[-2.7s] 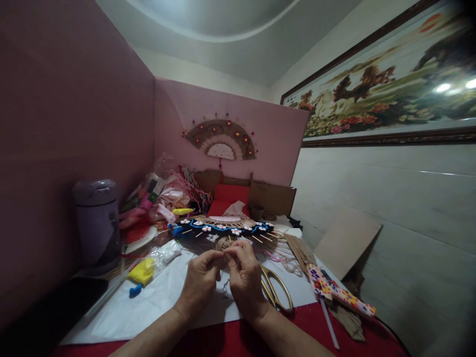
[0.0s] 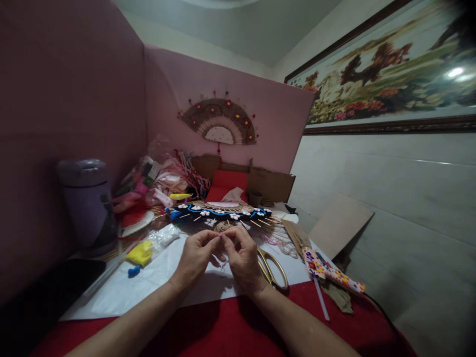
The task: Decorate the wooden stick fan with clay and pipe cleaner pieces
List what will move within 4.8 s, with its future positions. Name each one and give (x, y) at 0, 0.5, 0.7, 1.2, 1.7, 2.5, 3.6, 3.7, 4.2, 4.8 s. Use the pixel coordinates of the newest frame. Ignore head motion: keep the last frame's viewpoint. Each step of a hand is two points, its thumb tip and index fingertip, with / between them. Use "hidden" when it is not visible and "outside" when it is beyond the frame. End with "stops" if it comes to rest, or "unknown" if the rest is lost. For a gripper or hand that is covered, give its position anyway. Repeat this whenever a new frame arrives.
small pink craft piece: (221, 236) (220, 237) (219, 241) (219, 242) (219, 238) (221, 243) (221, 245) (221, 246) (219, 238) (222, 240)
left hand: (226, 236)/(224, 241) (222, 238)/(221, 248) (222, 242)/(222, 251) (224, 243)/(223, 253) (224, 237)/(221, 246) (227, 241)/(222, 252) (226, 244)/(219, 250) (226, 243)/(220, 251) (224, 238)/(220, 245) (226, 237)/(222, 249)
right hand: (225, 235)/(221, 240) (225, 242)/(217, 242) (227, 247)/(219, 248) (226, 250)/(219, 252) (223, 239)/(218, 241) (229, 248)/(224, 252) (227, 244)/(224, 252) (227, 245)/(223, 253) (224, 240)/(219, 243) (227, 241)/(222, 245)

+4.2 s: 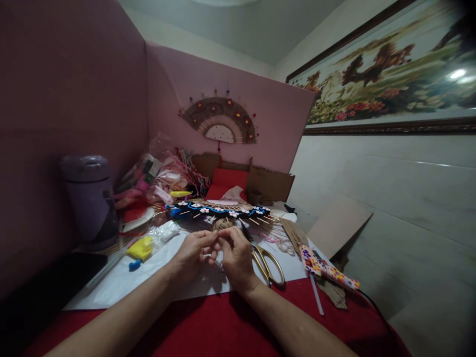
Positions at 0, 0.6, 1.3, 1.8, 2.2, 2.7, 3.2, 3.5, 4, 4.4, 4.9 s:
right hand: (222, 236)/(218, 239) (226, 238)/(220, 241) (225, 237)/(219, 241) (224, 239)/(219, 243) (228, 242)/(221, 244) (228, 244)/(220, 244) (229, 246)/(221, 245) (226, 249)/(221, 249) (226, 242)/(221, 245) (220, 235)/(220, 238) (219, 237)/(220, 240)

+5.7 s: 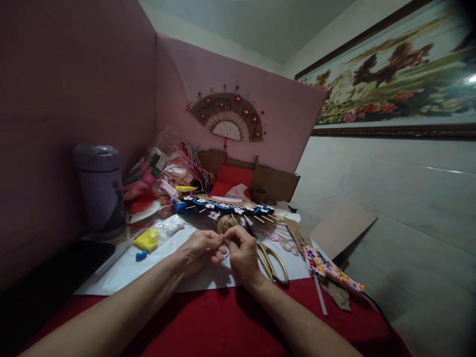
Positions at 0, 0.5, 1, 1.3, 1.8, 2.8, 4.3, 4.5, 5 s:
left hand: (225, 238)/(221, 242) (221, 230)/(221, 236) (225, 232)/(223, 231) (231, 233)/(226, 234) (231, 233)/(222, 236) (231, 239)/(224, 239) (233, 237)/(226, 239) (230, 237)/(225, 236) (229, 239)/(220, 236)
right hand: (227, 237)/(226, 243) (222, 233)/(223, 238) (223, 232)/(224, 236) (224, 232)/(225, 237) (226, 229)/(226, 235) (218, 236)/(218, 243) (219, 234)/(218, 239) stops

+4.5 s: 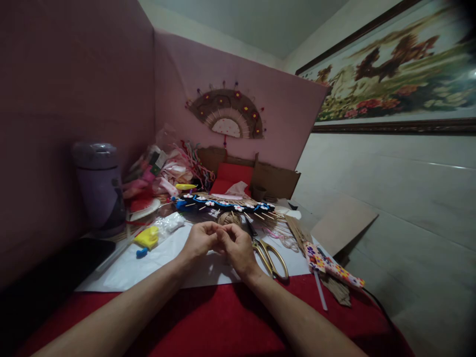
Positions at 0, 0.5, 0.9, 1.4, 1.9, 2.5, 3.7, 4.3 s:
right hand: (219, 229)/(218, 233) (218, 230)/(217, 234) (218, 230)/(217, 235) (220, 229)/(219, 235) (231, 221)/(223, 233) (230, 222)/(222, 233) (227, 225)/(223, 228) (227, 224)/(225, 230)

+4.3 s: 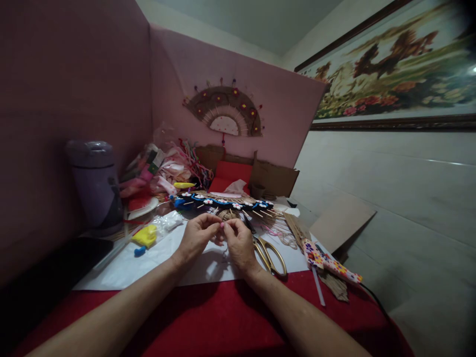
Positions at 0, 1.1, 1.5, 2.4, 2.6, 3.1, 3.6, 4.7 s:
left hand: (226, 224)/(222, 224) (219, 228)/(221, 230) (220, 226)/(223, 230) (226, 224)/(222, 225) (226, 224)/(222, 225) (230, 228)/(223, 232) (229, 229)/(224, 231) (232, 232)/(225, 236)
right hand: (225, 222)/(224, 228) (221, 226)/(221, 231) (222, 224)/(223, 228) (227, 221)/(228, 227) (233, 216)/(234, 220) (315, 226)/(309, 223) (330, 267)/(326, 254) unknown

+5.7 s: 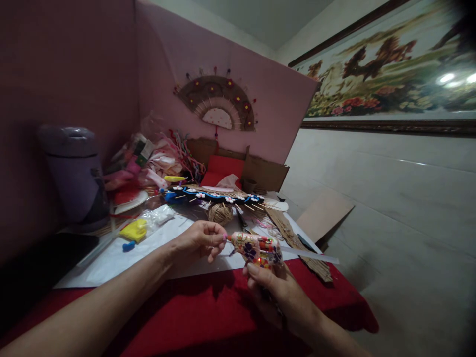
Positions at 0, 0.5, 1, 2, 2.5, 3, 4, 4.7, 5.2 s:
floral-patterned hot glue gun: (260, 252) (260, 252) (259, 252) (261, 254) (261, 249) (258, 251) (269, 250) (280, 233) hidden
right hand: (248, 263)/(250, 283) (247, 261)/(252, 285) (247, 262)/(252, 287) (247, 262)/(254, 291) (247, 258)/(251, 281) (244, 260)/(249, 286) (253, 260)/(254, 284) (262, 242)/(265, 268) unknown

